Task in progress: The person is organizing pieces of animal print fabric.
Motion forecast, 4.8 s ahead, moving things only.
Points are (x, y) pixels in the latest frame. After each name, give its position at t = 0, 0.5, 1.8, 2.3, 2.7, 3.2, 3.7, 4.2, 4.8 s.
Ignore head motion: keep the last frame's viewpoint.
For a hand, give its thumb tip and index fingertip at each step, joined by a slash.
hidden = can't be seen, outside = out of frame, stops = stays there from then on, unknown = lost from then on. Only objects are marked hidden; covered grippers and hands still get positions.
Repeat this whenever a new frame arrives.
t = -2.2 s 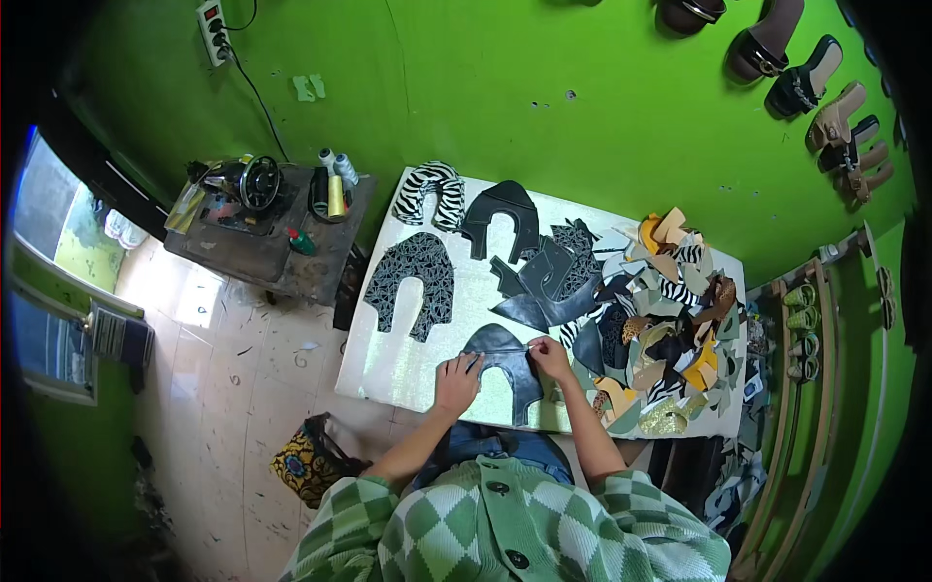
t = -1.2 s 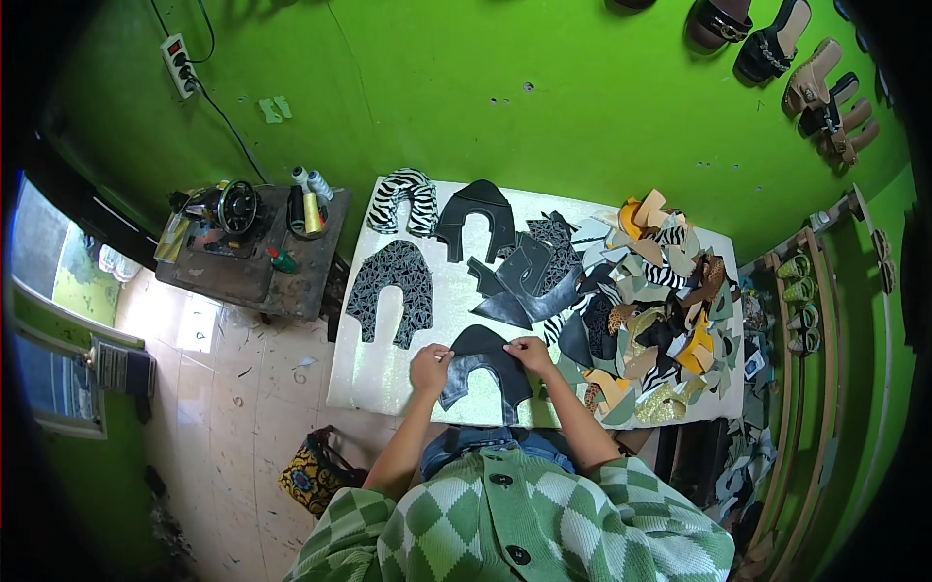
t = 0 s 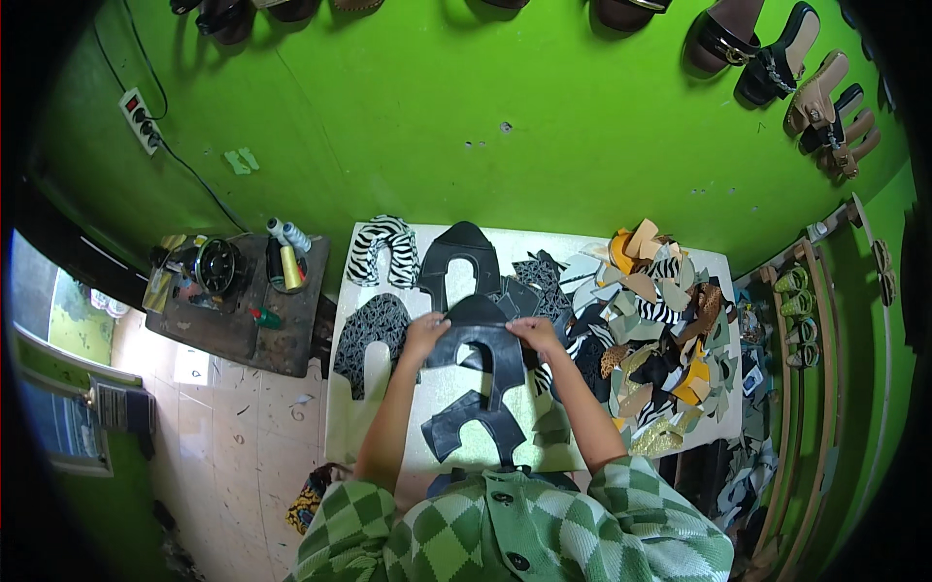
black leather shoe upper with toe cap: (478, 324) (470, 250) (464, 247) stops
black leather toe cap: (493, 360) (493, 360) (493, 360) (493, 360) (487, 359) (465, 388) stops
left hand: (449, 324)/(445, 320) (446, 248)/(438, 242) (440, 252)/(440, 245) (444, 353)/(449, 338) (443, 406)/(444, 395) (433, 408)/(424, 394) (439, 404)/(432, 402) (441, 407)/(435, 406) (443, 411)/(437, 409)
right hand: (506, 327)/(509, 329) (494, 256)/(501, 259) (492, 258)/(490, 249) (527, 342)/(528, 331) (503, 379)/(510, 355) (486, 390)/(493, 387) (489, 387)/(492, 380) (489, 390)/(496, 387) (491, 394)/(499, 390)

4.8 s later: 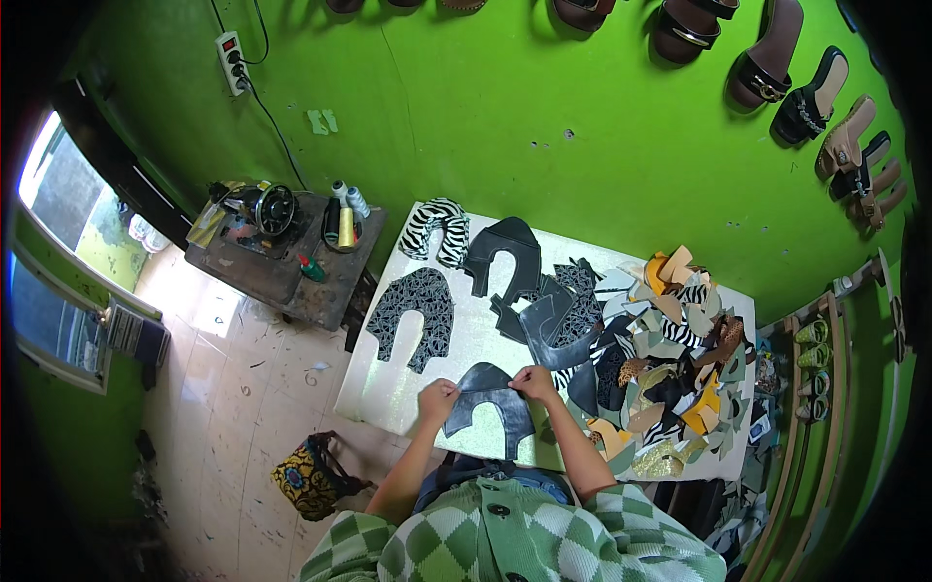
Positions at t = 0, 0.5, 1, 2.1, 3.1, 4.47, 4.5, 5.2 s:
left hand: (460, 392)/(453, 390) (460, 394)/(454, 391) (463, 404)/(466, 394) (469, 415)/(476, 396) (470, 412)/(479, 393) (454, 407)/(461, 393) (454, 407)/(460, 394) (454, 391)/(447, 391)
right hand: (509, 387)/(517, 384) (507, 387)/(516, 384) (506, 400)/(500, 392) (502, 411)/(492, 395) (500, 406)/(490, 392) (521, 393)/(514, 385) (523, 393)/(516, 384) (514, 382)/(524, 377)

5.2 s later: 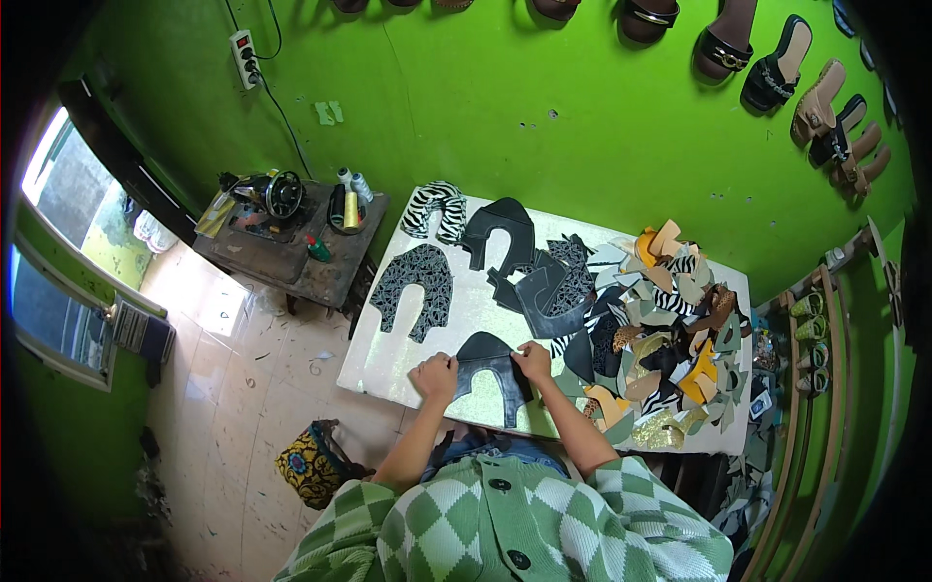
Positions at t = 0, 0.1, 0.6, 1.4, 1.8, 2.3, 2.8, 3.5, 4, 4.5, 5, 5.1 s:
black leather toe cap: (484, 346) (484, 346) (482, 347) (498, 313) (513, 236) (526, 319) (534, 259) (561, 324) (560, 297) (507, 215) stops
black U-shaped leather piece: (485, 365) (485, 365) (486, 367) (494, 334) (508, 255) (522, 338) (526, 279) (555, 344) (552, 318) (501, 233) stops
black U-shaped leather piece: hidden hidden hidden hidden hidden (574, 372) (556, 366) (530, 358) (548, 338) (537, 348) stops
left hand: (453, 362)/(447, 363) (454, 362)/(446, 364) (457, 366)/(447, 367) (466, 322)/(459, 322) (485, 239)/(480, 239) (494, 327)/(489, 331) (500, 262)/(497, 264) (531, 330)/(529, 337) (526, 302)/(523, 304) (476, 218)/(469, 206) (477, 222)/(472, 213) (476, 221)/(472, 213)
right hand: (512, 355)/(521, 349) (511, 356)/(521, 354) (508, 357)/(516, 361) (523, 330)/(526, 337) (539, 255)/(539, 262) (546, 332)/(553, 338) (556, 278)/(561, 283) (582, 339)/(587, 341) (584, 316)/(586, 322) (524, 234)/(531, 243) stops

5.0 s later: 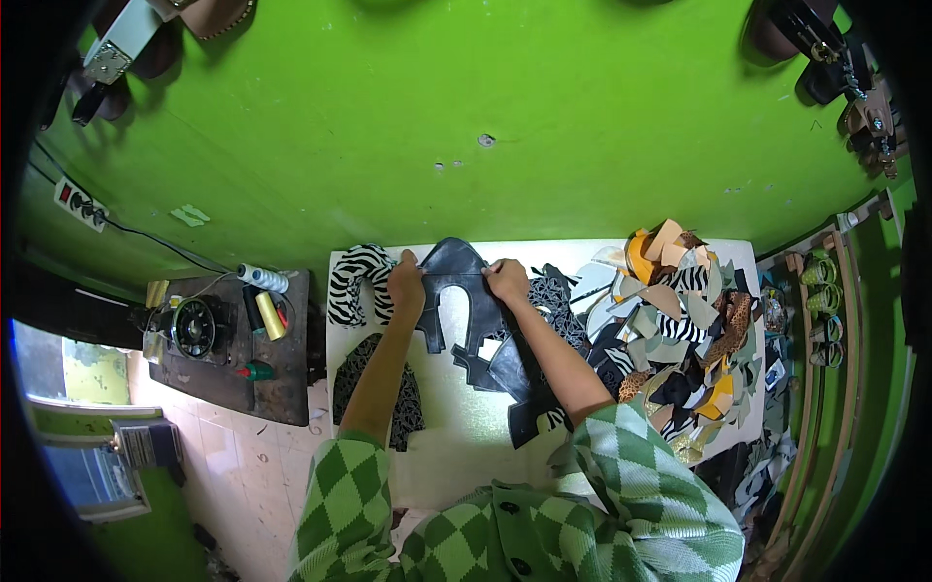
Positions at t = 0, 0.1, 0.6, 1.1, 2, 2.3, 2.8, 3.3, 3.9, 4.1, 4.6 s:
black U-shaped leather piece: (527, 415) (527, 415) (527, 415) (527, 415) (527, 415) (574, 443) (576, 432) (620, 411) (532, 398) (477, 394) (477, 394)
black U-shaped leather piece: (505, 365) (505, 365) (505, 365) (505, 365) (521, 370) (535, 391) (539, 439) (510, 394) (488, 405) stops
black leather toe cap: hidden hidden hidden hidden hidden hidden hidden hidden (617, 417) (603, 398) (596, 421)
black and grey patterned fabric upper: (556, 307) (556, 307) (556, 307) (556, 307) (556, 307) (544, 329) (535, 344) stops
left hand: (420, 272)/(411, 264) (419, 272)/(410, 265) (423, 275)/(422, 272) (471, 353)/(470, 341) (493, 385)/(493, 349) (504, 407)/(507, 383) (525, 453)/(522, 427) (515, 446)/(511, 437) (470, 424)/(488, 425) (467, 428)/(470, 421) (513, 430)/(494, 417)
right hand: (483, 271)/(493, 276) (483, 271)/(491, 276) (482, 273)/(485, 269) (558, 357)/(559, 342) (553, 413)/(545, 386) (560, 430)/(558, 410) (573, 411)/(584, 399) (663, 378)/(662, 377) (566, 426)/(560, 412) (573, 427)/(588, 405) (598, 423)/(610, 416)

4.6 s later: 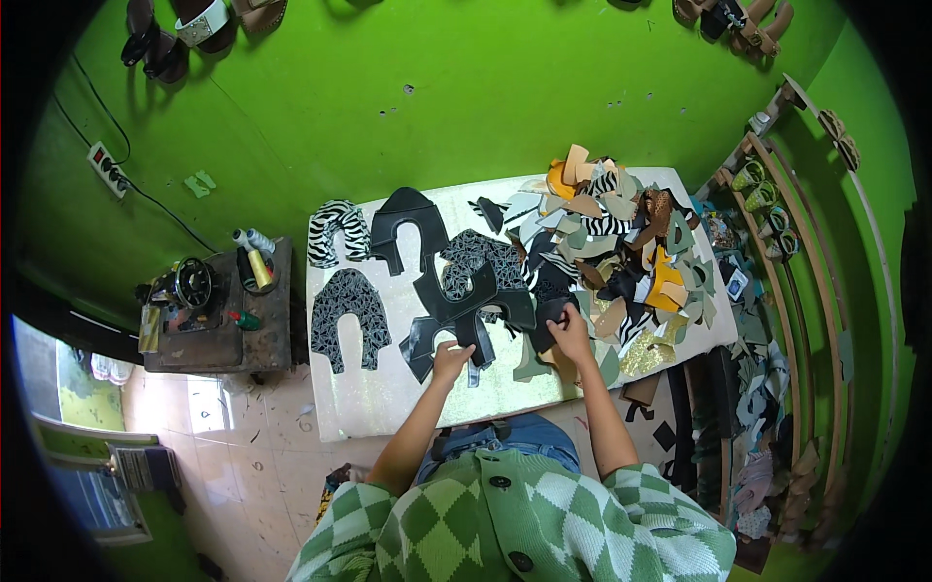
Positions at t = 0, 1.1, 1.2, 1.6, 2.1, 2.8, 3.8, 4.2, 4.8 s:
black U-shaped leather piece: (449, 327) (451, 349) stops
black leather toe cap: (549, 323) (447, 323) (447, 320) (459, 324) (460, 328) (458, 329) (441, 333) (448, 325) (452, 324)
left hand: (475, 347)/(458, 343) (433, 339)/(426, 334) (433, 333)/(428, 329) (443, 339)/(434, 336) (443, 344)/(433, 341) (438, 347)/(424, 340) (431, 334)/(421, 333) (425, 308)/(423, 301) (441, 312)/(441, 303)
right hand: (551, 324)/(560, 315) (463, 325)/(465, 316) (465, 321)/(467, 314) (486, 332)/(492, 330) (487, 338)/(496, 335) (488, 335)/(489, 332) (450, 323)/(449, 310) (454, 317)/(455, 306) (459, 310)/(462, 305)

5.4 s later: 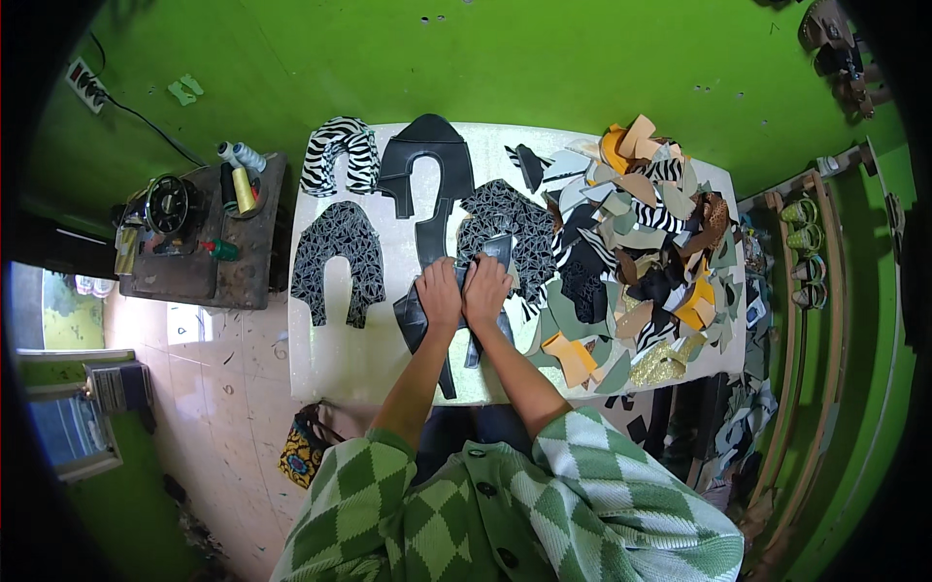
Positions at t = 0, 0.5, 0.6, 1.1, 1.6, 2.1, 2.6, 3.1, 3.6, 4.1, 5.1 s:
black U-shaped leather piece: (462, 320) (462, 320) (462, 320) (462, 320) (460, 324) (464, 323) (470, 307) (473, 303) (474, 303) (476, 304) (427, 150)
black leather toe cap: (463, 287) (470, 289) (472, 289) (473, 295) (463, 294) (465, 297) (468, 284) (471, 279) (473, 278) (475, 279) (430, 137)
left hand: (451, 273)/(451, 262) (462, 276)/(460, 261) (459, 272)/(454, 258) (438, 275)/(436, 267) (428, 312)/(418, 309) (434, 315)/(422, 312) (433, 313)/(432, 306) (435, 309)/(434, 300) (437, 306)/(437, 296) (449, 298)/(440, 296) (400, 151)/(388, 144)
right hand: (472, 265)/(479, 258) (479, 271)/(479, 265) (484, 268)/(484, 263) (514, 266)/(513, 264) (499, 312)/(507, 313) (502, 312)/(505, 309) (503, 296)/(505, 292) (506, 295)/(508, 292) (507, 296)/(509, 292) (509, 296)/(510, 293) (460, 159)/(467, 163)

